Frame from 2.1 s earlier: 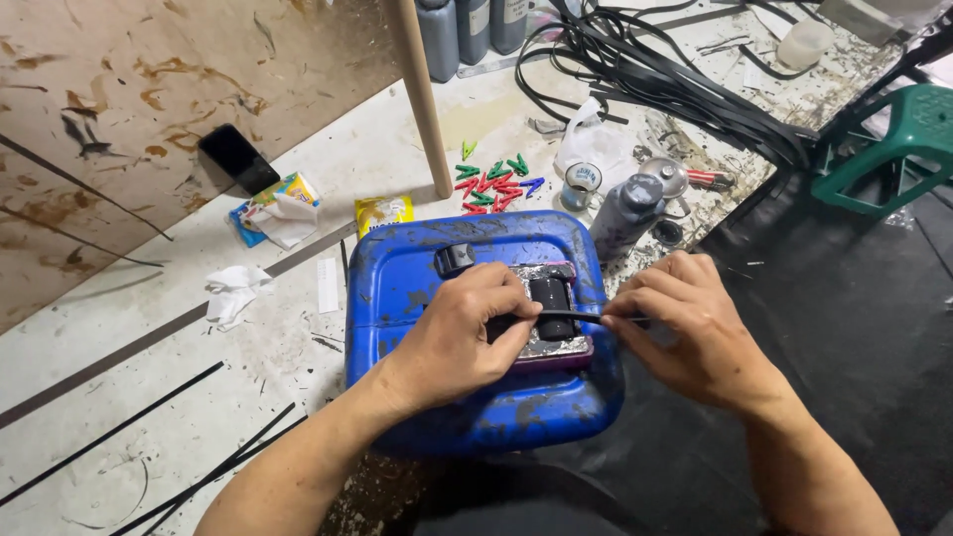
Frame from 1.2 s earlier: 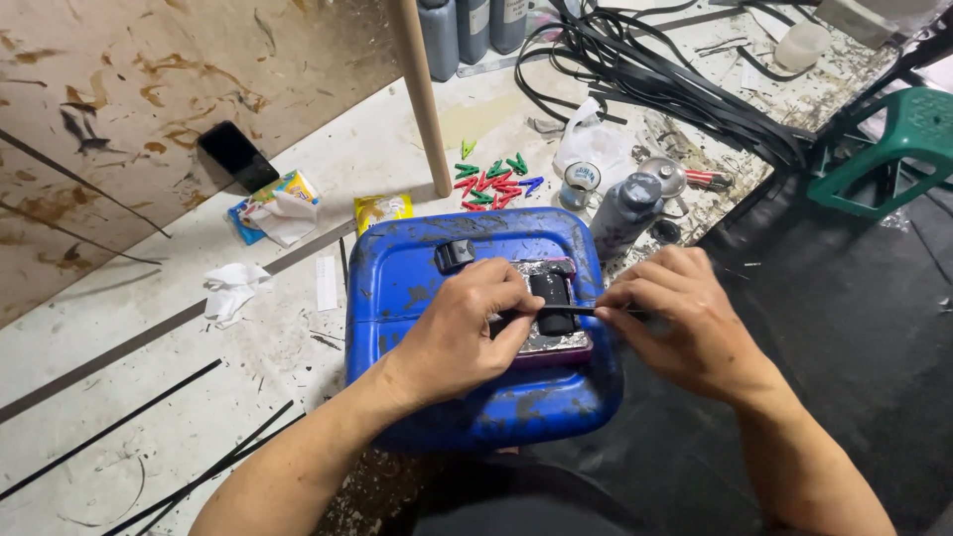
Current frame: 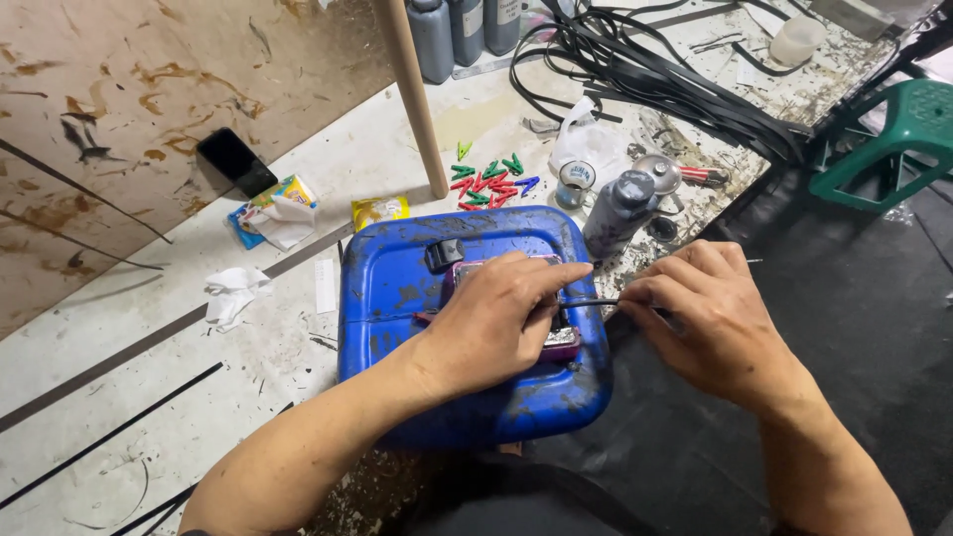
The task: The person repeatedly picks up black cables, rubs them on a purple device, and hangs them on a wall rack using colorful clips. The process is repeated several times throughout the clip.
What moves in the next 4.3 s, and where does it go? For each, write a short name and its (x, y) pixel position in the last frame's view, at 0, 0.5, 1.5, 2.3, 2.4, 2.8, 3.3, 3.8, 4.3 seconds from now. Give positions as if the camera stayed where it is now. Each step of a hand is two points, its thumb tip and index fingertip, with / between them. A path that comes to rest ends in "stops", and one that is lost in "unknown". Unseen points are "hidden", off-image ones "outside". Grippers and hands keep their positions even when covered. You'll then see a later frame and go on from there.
long black strap: (593, 302) (611, 303) (615, 375) (550, 449) (538, 469) outside outside outside outside
left hand: (545, 306)/(591, 272) (561, 309)/(564, 218) (570, 392)/(537, 291) (562, 475)/(545, 508) (552, 484)/(544, 511) outside outside outside unknown
right hand: (622, 302)/(632, 304) (646, 313)/(651, 312) (639, 396)/(648, 402) (567, 460)/(584, 468) (553, 480)/(575, 491) outside outside outside outside

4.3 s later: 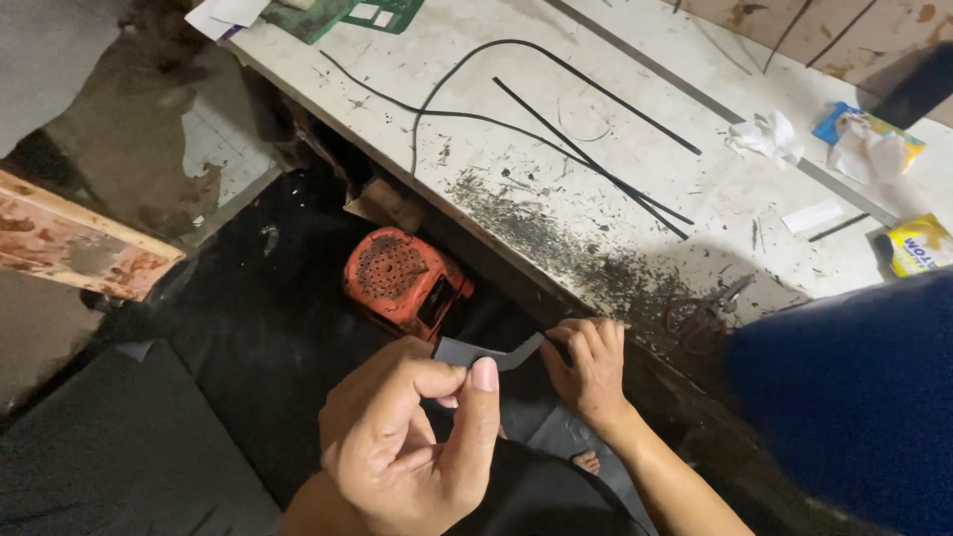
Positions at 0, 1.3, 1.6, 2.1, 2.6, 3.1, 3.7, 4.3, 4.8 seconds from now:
long black strap: (527, 348) (323, 88) outside outside outside outside outside hidden hidden
left hand: (483, 357)/(459, 417) (215, 284)/(216, 302) (219, 190)/(223, 207) (179, 100)/(199, 119) outside outside unknown
right hand: (541, 336)/(552, 336) (356, 78)/(367, 86) outside outside outside outside outside unknown

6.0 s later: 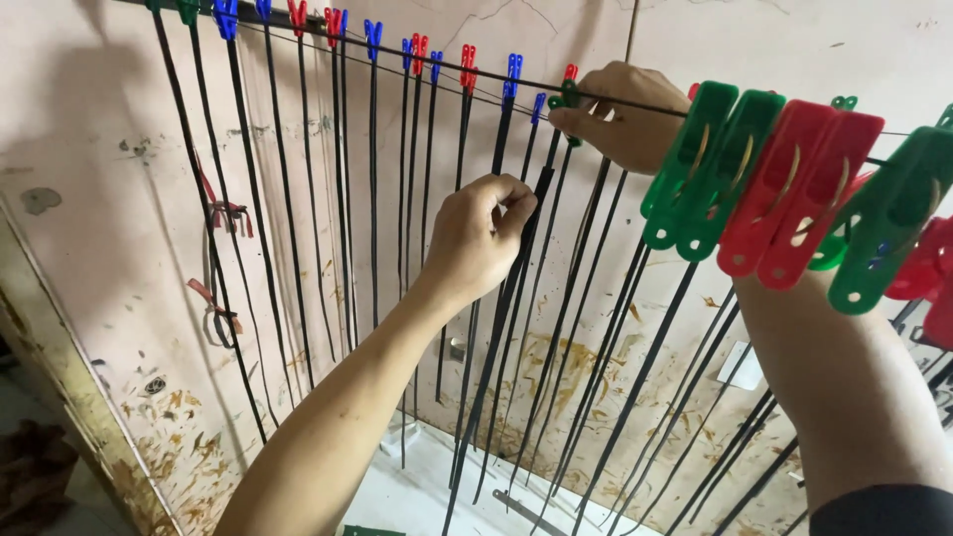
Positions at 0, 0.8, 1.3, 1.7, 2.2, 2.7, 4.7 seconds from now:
long black strap: (491, 350) (516, 334) (514, 334) (511, 337) (517, 329) (446, 344) (335, 437)
green clothespin: (569, 112) (564, 122) (564, 126) (566, 126) (560, 120) (476, 93) hidden
left hand: (532, 204)/(532, 206) (548, 179)/(550, 194) (551, 178)/(552, 192) (549, 177)/(551, 191) (531, 196)/(536, 183) (447, 247)/(448, 224) (355, 288)/(355, 272)
right hand: (552, 113)/(583, 120) (558, 95)/(568, 93) (556, 96)/(569, 98) (559, 97)/(572, 97) (552, 91)/(561, 90) (473, 58)/(478, 74) (313, 72)/(306, 67)

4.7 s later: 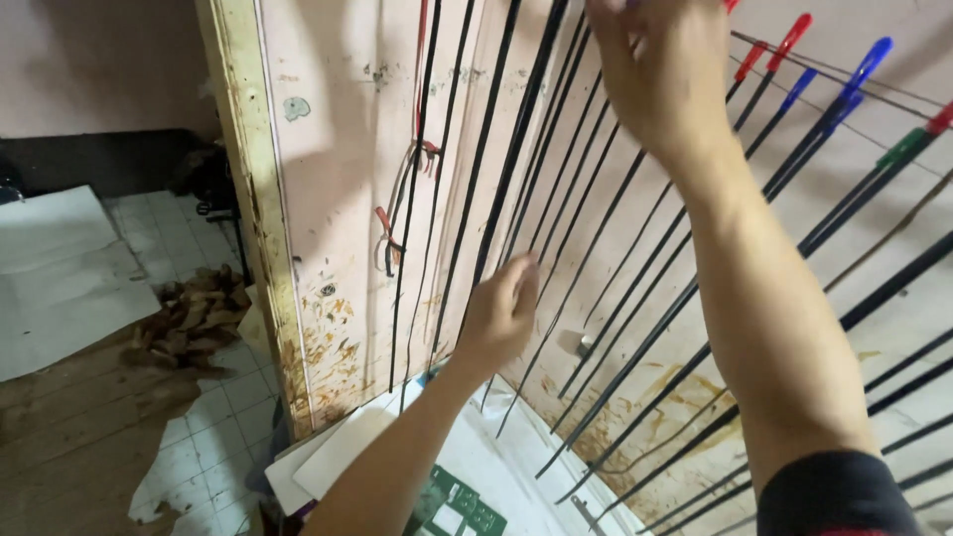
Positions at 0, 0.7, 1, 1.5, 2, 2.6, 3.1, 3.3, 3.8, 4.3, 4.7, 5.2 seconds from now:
left hand: (537, 280)/(538, 259) outside outside outside outside outside outside outside outside outside outside outside
right hand: (607, 29)/(605, 22) outside outside outside outside outside outside outside outside outside outside outside

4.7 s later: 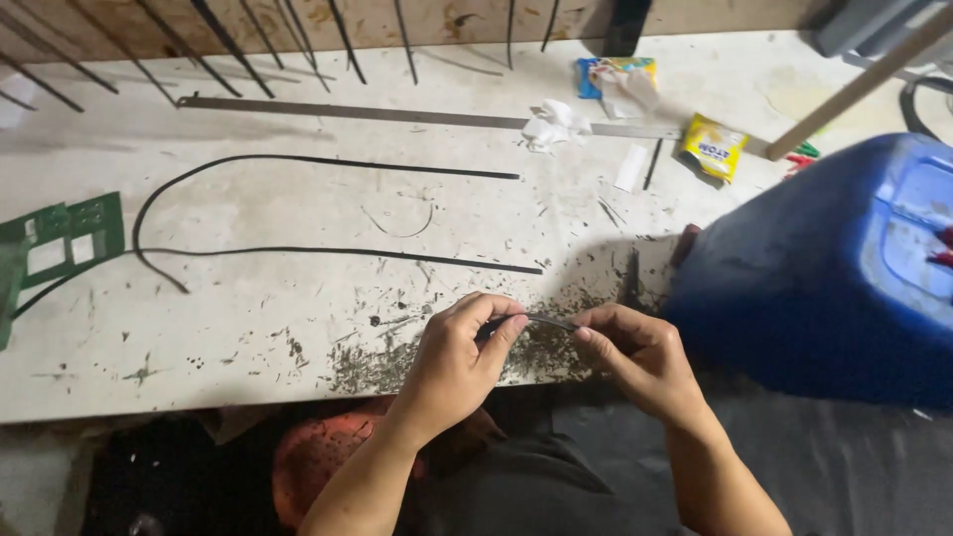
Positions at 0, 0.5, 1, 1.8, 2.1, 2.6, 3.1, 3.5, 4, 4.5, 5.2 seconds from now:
shorter black strap: (551, 320) (765, 357) outside outside outside outside outside outside outside outside outside
left hand: (522, 316)/(522, 315) (718, 359)/(721, 344) outside outside outside outside (935, 183)/(919, 187) outside outside outside outside
right hand: (574, 335)/(570, 328) (751, 380)/(751, 379) outside outside outside outside outside outside outside outside outside

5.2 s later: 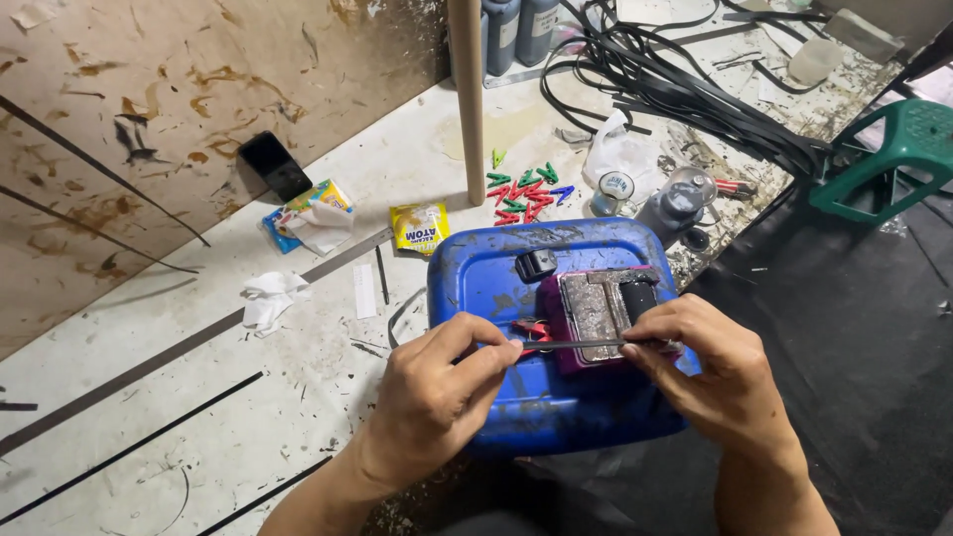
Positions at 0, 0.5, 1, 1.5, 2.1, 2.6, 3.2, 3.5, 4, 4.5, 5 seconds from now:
shorter black strap: (573, 344) (571, 345) (579, 341) (574, 348) (584, 347) (586, 348) (555, 364) (577, 373) (618, 327) (620, 311) (607, 306)
left hand: (503, 357)/(516, 350) (516, 357)/(526, 357) (506, 367)/(513, 367) (477, 365)/(496, 350) (510, 361)/(519, 353) (497, 360)/(506, 354) (435, 363)/(437, 347) (538, 410)/(553, 360) (599, 341)/(597, 328) (596, 322)/(598, 314) (585, 312)/(594, 306)
right hand: (625, 347)/(628, 340) (605, 350)/(613, 338) (634, 333)/(640, 330) (670, 349)/(655, 341) (665, 349)/(652, 340) (686, 347)/(673, 341) (704, 386)/(699, 369) (606, 395)/(589, 361) (638, 324)/(642, 322) (654, 308)/(628, 305) (631, 300)/(618, 301)

